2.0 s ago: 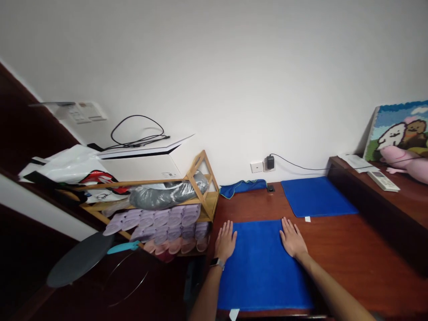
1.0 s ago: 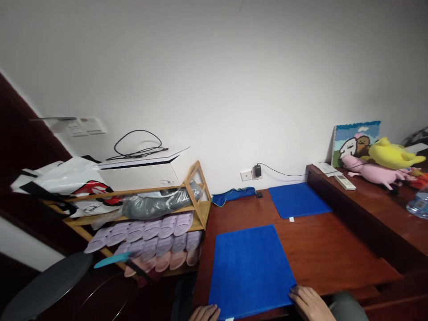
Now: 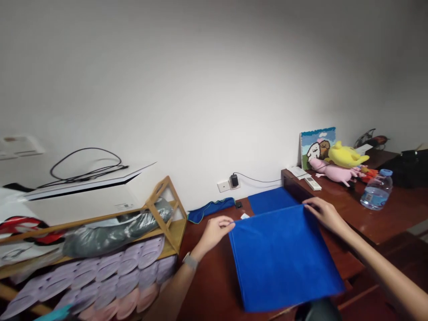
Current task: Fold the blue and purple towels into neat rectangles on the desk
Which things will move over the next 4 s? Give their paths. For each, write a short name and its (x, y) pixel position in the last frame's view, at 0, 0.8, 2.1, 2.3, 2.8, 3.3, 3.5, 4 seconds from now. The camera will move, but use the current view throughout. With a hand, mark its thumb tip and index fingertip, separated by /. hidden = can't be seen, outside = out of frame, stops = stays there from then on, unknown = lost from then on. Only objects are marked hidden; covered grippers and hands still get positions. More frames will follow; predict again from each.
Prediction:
blue towel with white tag: (282, 257) (273, 204) stops
blue towel with green trim: (211, 209) (211, 209) (214, 211) (211, 211) (249, 284) (256, 291) (261, 280) (266, 290)
left hand: (236, 223)/(234, 222) (259, 221)/(262, 221) (202, 252)/(205, 244) (200, 251)/(204, 246) (228, 267)/(230, 260) outside (194, 299)/(200, 290) (185, 315)/(192, 289)
right hand: (305, 203)/(302, 203) (302, 209)/(298, 208) (195, 222)/(195, 222) (199, 222)/(198, 224) (250, 246)/(253, 247) (280, 230)/(280, 226) (305, 213)/(303, 209) (328, 234)/(324, 229)

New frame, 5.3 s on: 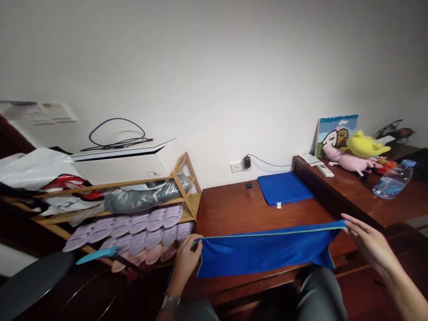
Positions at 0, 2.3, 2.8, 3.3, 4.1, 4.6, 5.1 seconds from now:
blue towel with green trim: (267, 251) (255, 245) (252, 246) stops
left hand: (200, 240)/(203, 239) (201, 289)/(205, 284) (209, 273)/(211, 257) (220, 243)/(220, 231) (219, 225)/(216, 216) (227, 223)/(227, 214) (213, 228)/(211, 220)
right hand: (345, 222)/(342, 215) (331, 266)/(329, 266) (295, 253)/(291, 240) (271, 230)/(270, 220) (277, 214)/(278, 206) (264, 215)/(263, 207) (286, 214)/(288, 207)

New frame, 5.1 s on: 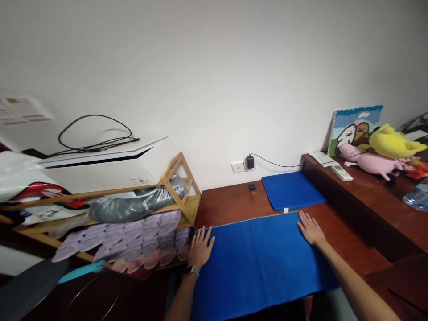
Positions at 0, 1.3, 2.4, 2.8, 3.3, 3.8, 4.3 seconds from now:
left hand: (213, 238)/(210, 227) (216, 235)/(214, 225) (238, 236)/(238, 225) (216, 237)/(214, 226) (239, 237)/(239, 225) (211, 238)/(208, 228) (212, 237)/(209, 227)
right hand: (295, 223)/(296, 213) (293, 221)/(293, 211) (265, 228)/(263, 216) (289, 224)/(290, 213) (268, 228)/(267, 216) (295, 221)/(295, 211) unknown

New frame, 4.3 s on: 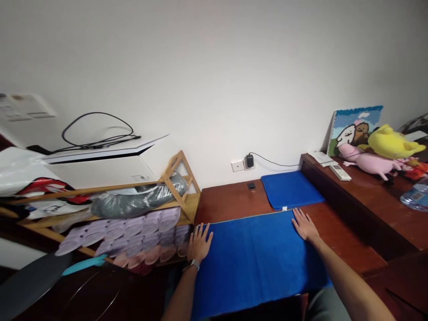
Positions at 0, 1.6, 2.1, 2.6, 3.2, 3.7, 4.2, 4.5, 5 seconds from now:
blue towel with green trim: (255, 259) (253, 260) (252, 260) (258, 265) (229, 289) (222, 277) (203, 292) (194, 275) (242, 290)

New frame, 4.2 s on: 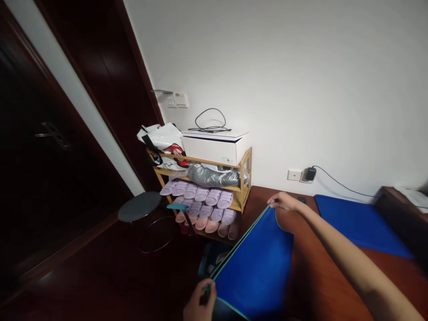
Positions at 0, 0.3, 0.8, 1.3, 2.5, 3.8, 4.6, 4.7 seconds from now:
blue towel with green trim: (257, 266) (276, 244) (335, 280) (294, 262) (292, 259) stops
left hand: (214, 284)/(212, 282) (219, 250)/(217, 245) (244, 219)/(237, 214) (266, 230)/(267, 229) (277, 275)/(278, 256) (265, 252)/(262, 238) (263, 262)/(259, 245) (264, 262)/(259, 246)
right hand: (269, 207)/(268, 205) (331, 208)/(326, 206) (421, 250)/(406, 246) (323, 247)/(317, 242) (317, 276)/(317, 260) (320, 270)/(326, 258) (324, 282)/(328, 267) (323, 281)/(327, 267)

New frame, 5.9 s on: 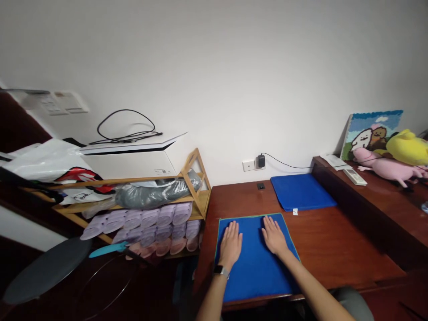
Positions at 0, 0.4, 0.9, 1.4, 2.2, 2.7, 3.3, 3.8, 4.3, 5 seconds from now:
left hand: (241, 235)/(240, 222) (228, 230)/(225, 220) (252, 227)/(252, 217) (229, 226)/(227, 217) (239, 251)/(238, 236) (249, 257)/(248, 242) (254, 272)/(254, 254) (225, 280)/(222, 261) (229, 286)/(225, 265) (229, 255)/(224, 241)
right hand: (262, 229)/(263, 218) (270, 223)/(272, 213) (253, 227)/(252, 216) (272, 220)/(273, 210) (267, 246)/(269, 231) (257, 256)/(258, 240) (256, 269)/(255, 251) (283, 266)/(284, 248) (283, 276)/(283, 256) (279, 244)/(282, 231)

